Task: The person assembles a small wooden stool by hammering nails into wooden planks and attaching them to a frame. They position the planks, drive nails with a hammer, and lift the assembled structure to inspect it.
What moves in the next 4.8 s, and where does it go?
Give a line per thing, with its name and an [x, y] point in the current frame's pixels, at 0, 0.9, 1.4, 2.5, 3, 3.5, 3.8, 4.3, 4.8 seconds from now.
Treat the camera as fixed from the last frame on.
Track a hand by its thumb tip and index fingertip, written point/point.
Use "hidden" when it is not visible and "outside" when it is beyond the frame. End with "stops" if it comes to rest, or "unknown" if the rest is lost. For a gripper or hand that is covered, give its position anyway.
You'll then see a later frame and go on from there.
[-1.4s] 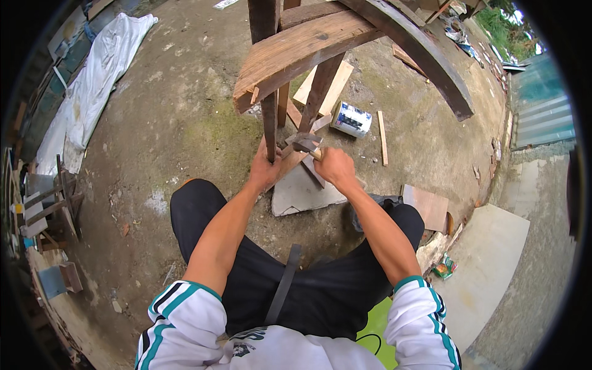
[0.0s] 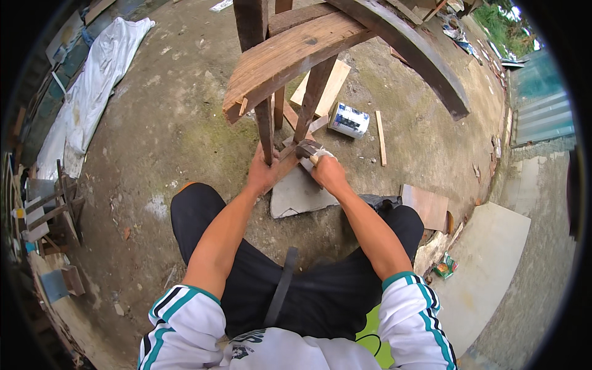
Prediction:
wooden stool frame: [294, 81] [301, 79] [258, 93] [265, 71] [310, 74] [344, 82] [341, 85] [362, 85] [372, 108]
claw hammer with wooden handle: [314, 158] [358, 165] [360, 168] [345, 169] [366, 194] [362, 208] stops
left hand: [273, 160]/[273, 154] [281, 108]/[272, 110] [251, 110]/[252, 116] [257, 134]/[250, 135] [269, 147]/[262, 137] [273, 151]/[270, 135] [265, 163]/[244, 142] [258, 153]/[252, 158] [299, 160]/[289, 172]
right hand: [316, 164]/[319, 163] [362, 180]/[365, 175] [363, 181]/[367, 177] [343, 180]/[350, 177] [343, 174]/[352, 167] [343, 93]/[341, 84] [349, 78]/[347, 88] [378, 84]/[379, 96] [415, 111]/[410, 123]

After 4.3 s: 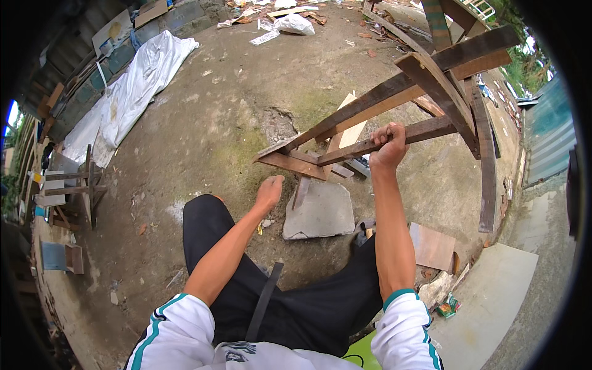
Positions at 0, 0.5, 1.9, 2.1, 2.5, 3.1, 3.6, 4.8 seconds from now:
wooden stool frame: [379, 125] [388, 147] [305, 143] [290, 153] [303, 162] [305, 180] [310, 184] [311, 183]
left hand: [286, 177]/[279, 182] [321, 190]/[310, 200] [216, 161]/[219, 149] [209, 179]/[213, 167] [209, 173]/[190, 173] [238, 157]/[211, 156] [238, 160]/[210, 160] [230, 155]/[210, 167]
right hand: [393, 124]/[393, 135] [422, 149]/[417, 159] [355, 140]/[343, 144] [334, 149]/[329, 150] [334, 161]/[331, 161] [340, 190]/[332, 193] [325, 219]/[336, 222] [366, 216]/[379, 210]

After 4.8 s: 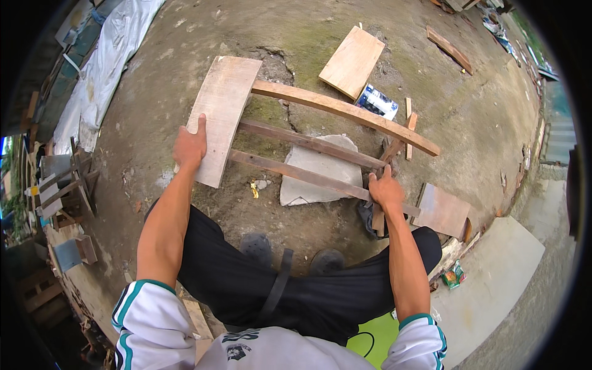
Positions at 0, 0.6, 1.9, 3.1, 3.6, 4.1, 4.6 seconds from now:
wooden stool frame: [307, 139] [307, 139] [308, 141] [308, 139] [330, 124] [386, 86] [352, 66]
left hand: [204, 117]/[186, 133] [204, 117]/[186, 133] [205, 117]/[186, 132] [203, 114]/[181, 126] [206, 104]/[197, 118] [228, 55]/[235, 65] [264, 57]/[271, 37]
right hand: [375, 176]/[390, 167] [380, 181]/[402, 173] [382, 181]/[402, 171] [339, 177]/[324, 198] [396, 145]/[382, 145] outside/[441, 7] outside

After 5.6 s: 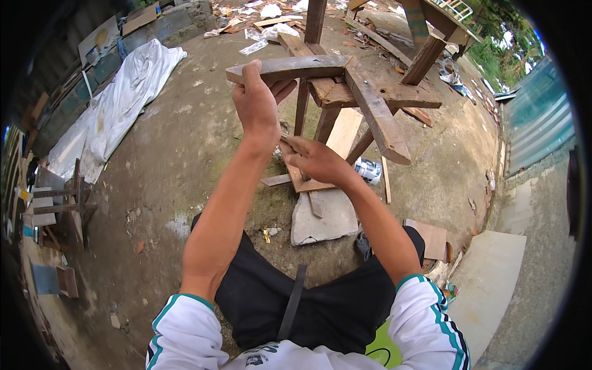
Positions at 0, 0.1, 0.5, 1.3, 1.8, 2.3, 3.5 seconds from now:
wooden stool frame: [333, 120] [329, 118] [354, 122] [365, 126] [364, 129] [354, 127] [355, 134]
left hand: [245, 65]/[260, 68] [252, 58]/[267, 63] [290, 39]/[301, 47] [302, 33]/[308, 39] [304, 36]/[304, 45] [327, 145]/[318, 137] [344, 175]/[336, 167]
right hand: [285, 155]/[298, 141] [330, 184]/[341, 192] [350, 142]/[352, 148] [363, 147]/[364, 154] [366, 149]/[365, 156] [363, 151]/[366, 159] [370, 151]/[370, 156]

